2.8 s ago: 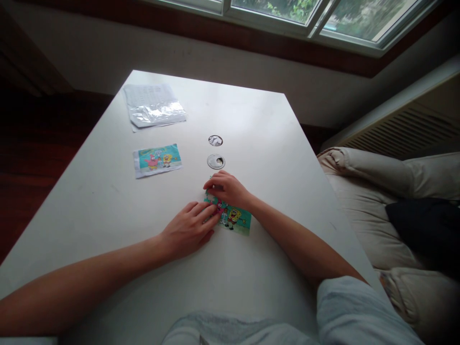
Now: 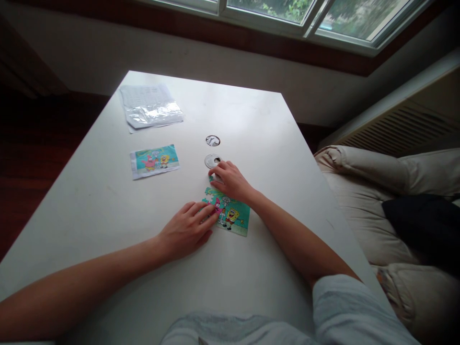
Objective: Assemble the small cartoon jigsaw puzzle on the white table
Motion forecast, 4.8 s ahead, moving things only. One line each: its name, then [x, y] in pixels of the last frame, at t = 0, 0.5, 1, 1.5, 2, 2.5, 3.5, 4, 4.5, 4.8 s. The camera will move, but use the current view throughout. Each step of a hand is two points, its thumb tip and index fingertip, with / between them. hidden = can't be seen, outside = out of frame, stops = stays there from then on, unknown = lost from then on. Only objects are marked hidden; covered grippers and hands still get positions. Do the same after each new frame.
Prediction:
small cartoon jigsaw puzzle: [226, 212] [223, 208] [223, 207] [222, 206] [222, 205] stops
teal jigsaw piece: [211, 178] [212, 180] [210, 188] [209, 189] [209, 188] hidden hidden hidden hidden hidden
teal jigsaw piece: [219, 176] [219, 176] [219, 176] [219, 176] [219, 176] [219, 176] [220, 177] [213, 180] [205, 187] [204, 186]
left hand: [210, 229]/[220, 216] [207, 226]/[218, 211] [208, 225]/[217, 212] [207, 225]/[216, 212] [207, 225]/[216, 211] [208, 225]/[217, 206] [209, 229]/[218, 216] [211, 232]/[219, 213] stops
right hand: [212, 182]/[210, 176] [216, 181]/[212, 179] [213, 191]/[212, 189] [212, 192]/[210, 192] [212, 189]/[211, 189] [231, 176]/[228, 176] [223, 181]/[220, 179] [217, 183]/[216, 181] [207, 188]/[205, 189] [207, 187]/[204, 188]

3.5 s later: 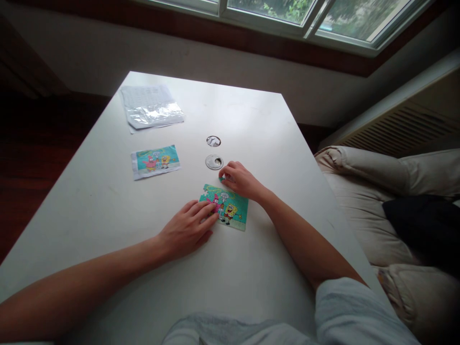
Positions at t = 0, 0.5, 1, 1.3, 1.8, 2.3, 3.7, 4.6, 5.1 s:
small cartoon jigsaw puzzle: [224, 207] [224, 203] [225, 204] [225, 203] [225, 202] [217, 198] [207, 191] stops
teal jigsaw piece: [221, 177] [214, 180] [206, 187] [205, 186] [208, 185] hidden hidden hidden hidden
left hand: [210, 229]/[219, 217] [212, 232]/[220, 213] [214, 233]/[220, 213] [214, 233]/[221, 213] [214, 233]/[220, 213] [208, 222]/[214, 207] [198, 203]/[207, 202] [201, 206]/[204, 210] [189, 188]/[194, 179]
right hand: [224, 181]/[220, 179] [218, 183]/[217, 182] [208, 189]/[206, 190] [207, 188]/[205, 188] [208, 183]/[210, 183] [218, 175]/[218, 178] [227, 173]/[224, 173] [220, 174]/[219, 175] [205, 191]/[201, 180]

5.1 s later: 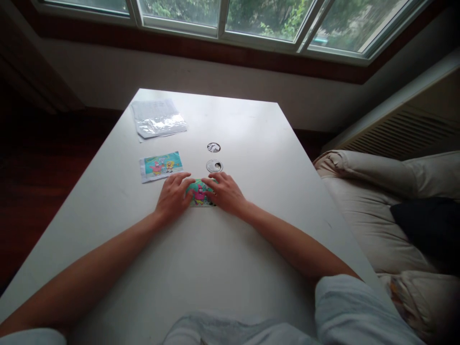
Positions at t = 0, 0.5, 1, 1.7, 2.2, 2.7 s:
small cartoon jigsaw puzzle: [206, 193] [247, 179] [255, 167] stops
left hand: [192, 189]/[196, 182] [179, 180]/[178, 170] [184, 185]/[187, 180] [189, 189]/[191, 179] [199, 190]/[198, 172] [208, 200]/[206, 177]
right hand: [206, 192]/[203, 182] [247, 179]/[242, 171] [244, 168]/[245, 160] [241, 170]/[244, 160] [237, 177]/[239, 165] [214, 206]/[215, 182]

